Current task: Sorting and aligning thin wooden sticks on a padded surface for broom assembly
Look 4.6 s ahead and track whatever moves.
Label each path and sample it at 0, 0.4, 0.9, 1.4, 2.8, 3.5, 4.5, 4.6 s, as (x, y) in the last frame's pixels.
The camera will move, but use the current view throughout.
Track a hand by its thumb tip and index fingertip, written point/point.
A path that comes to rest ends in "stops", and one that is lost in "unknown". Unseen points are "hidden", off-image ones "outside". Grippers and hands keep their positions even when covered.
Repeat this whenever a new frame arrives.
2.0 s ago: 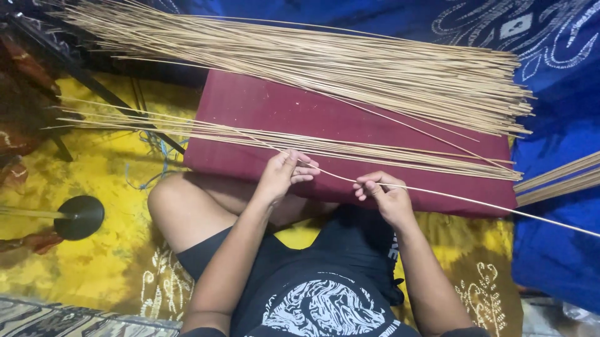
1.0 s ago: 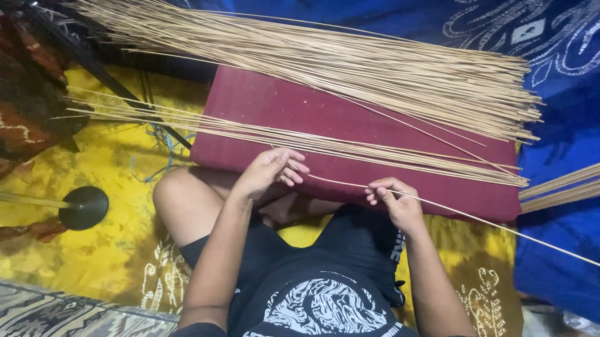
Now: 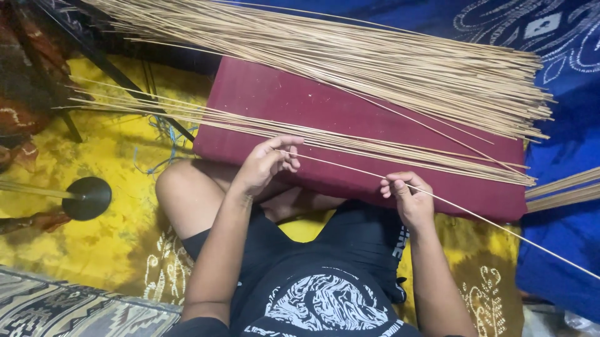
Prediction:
single thin wooden stick: (502, 228) (502, 231) (496, 239) (496, 243) (493, 239) (473, 224) (460, 230) (460, 230)
left hand: (284, 153)/(300, 140) (286, 148)/(293, 142) (285, 149)/(288, 145) (285, 149)/(285, 144) (285, 153)/(285, 148) (262, 139)/(262, 136) (313, 165)/(320, 161) (318, 167)/(324, 163)
right hand: (397, 179)/(388, 176) (397, 179)/(389, 175) (400, 181)/(394, 176) (398, 183)/(391, 179) (398, 184)/(392, 181) (404, 182)/(394, 177) (383, 195)/(376, 190) (382, 195)/(374, 190)

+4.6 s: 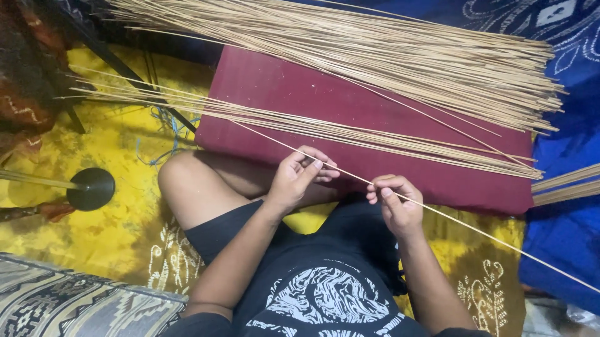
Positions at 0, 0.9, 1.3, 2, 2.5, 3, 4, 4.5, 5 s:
single thin wooden stick: (464, 225) (427, 193) (423, 205) (331, 170) (284, 152) (260, 147) (212, 138) (193, 134) (187, 137)
left hand: (320, 160)/(327, 156) (265, 139)/(271, 137) (303, 155)/(314, 157) (254, 141)/(272, 140) (254, 142)/(274, 137) (223, 138)/(241, 132) (280, 145)/(295, 149) (262, 144)/(276, 148) (245, 139)/(258, 142)
right hand: (385, 189)/(378, 184) (388, 175)/(382, 171) (362, 179)/(351, 174) (361, 177)/(348, 171) (386, 177)/(371, 168) (416, 168)/(403, 169) (435, 164)/(416, 163) (428, 159)/(418, 161) (439, 161)/(422, 157)

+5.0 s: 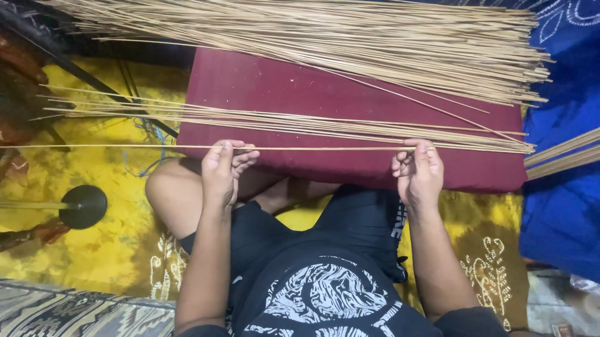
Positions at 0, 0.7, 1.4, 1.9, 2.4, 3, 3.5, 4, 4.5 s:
single thin wooden stick: (164, 146) (168, 150) (268, 134) (271, 137) (274, 139) hidden hidden hidden hidden
single thin wooden stick: (329, 72) (329, 72) (329, 72) (337, 75) (336, 72) (349, 72) stops
left hand: (226, 142)/(240, 143) (226, 145)/(239, 143) (253, 132)/(258, 157) (265, 143)/(266, 136) (267, 141)/(269, 137) (289, 138)/(288, 133) (297, 139)/(296, 128) (302, 137)/(303, 115) (304, 136)/(310, 121)
right hand: (426, 144)/(409, 142) (449, 142)/(435, 143) (521, 153)/(521, 150) (458, 125)/(459, 119) (438, 107)/(441, 103) (527, 139)/(544, 123) (482, 113)/(478, 100) (535, 137)/(540, 119) (543, 151)/(538, 134)

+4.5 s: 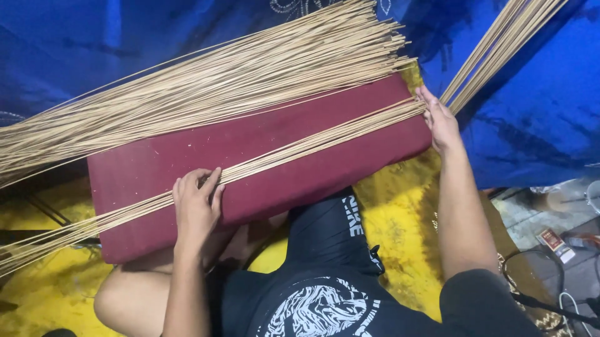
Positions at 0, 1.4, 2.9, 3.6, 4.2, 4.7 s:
small bundle of thin wooden sticks: (206, 181) (208, 184) (213, 190) (212, 215) (182, 220) (197, 210)
left hand: (221, 187)/(220, 172) (257, 183)/(245, 154) (246, 183)/(243, 178) (264, 193)/(255, 196) (255, 186)/(248, 188) (280, 164)/(278, 165)
right hand: (435, 99)/(425, 86) (435, 99)/(433, 81) (347, 148)/(344, 138) (330, 155)/(328, 146) (378, 126)/(393, 80) (311, 141)/(304, 140)

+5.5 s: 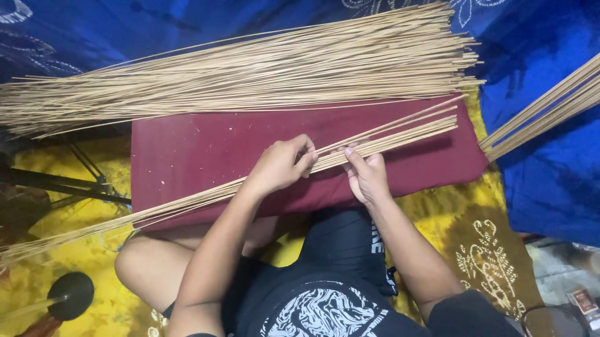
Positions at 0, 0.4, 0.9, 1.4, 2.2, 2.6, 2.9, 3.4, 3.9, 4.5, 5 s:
left hand: (314, 157)/(314, 157) (318, 157)/(319, 153) (319, 154)/(315, 155) (322, 158)/(317, 159) (327, 158)/(323, 153) (323, 153)/(321, 153) (324, 156)/(321, 155) (327, 155)/(321, 154) (325, 153)/(319, 154) (329, 157)/(325, 153) (327, 152)/(323, 153)

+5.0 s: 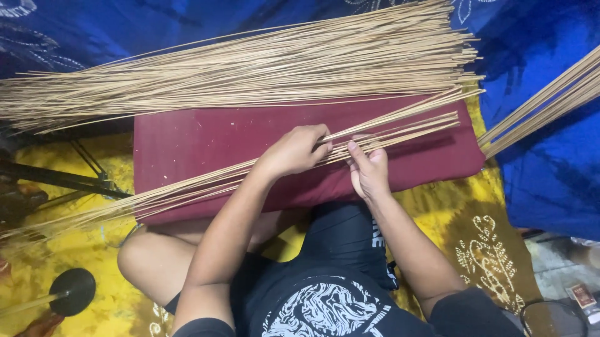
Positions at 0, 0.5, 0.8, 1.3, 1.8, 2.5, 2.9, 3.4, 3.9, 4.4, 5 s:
small bundle of thin wooden sticks: (230, 177) (230, 175) (230, 175) (234, 171) (236, 167) (237, 170) (239, 171) (221, 191) (237, 184) (212, 188) (225, 193)
left hand: (328, 145)/(324, 147) (326, 141)/(321, 141) (333, 151)/(326, 150) (331, 148)/(326, 149) (331, 142)/(327, 144) (330, 150)/(331, 153) (336, 150)/(335, 153) (289, 175)/(286, 176) (294, 179)/(283, 174) (299, 179)/(290, 179) (290, 186)/(283, 184)
right hand: (350, 143)/(354, 136) (351, 143)/(356, 137) (351, 143)/(359, 138) (350, 142)/(357, 133) (354, 143)/(359, 137) (357, 141)/(357, 133) (353, 143)/(351, 132) (421, 131)/(414, 123) (565, 138)/(543, 101) (468, 142)/(441, 116) (375, 168)/(367, 158)

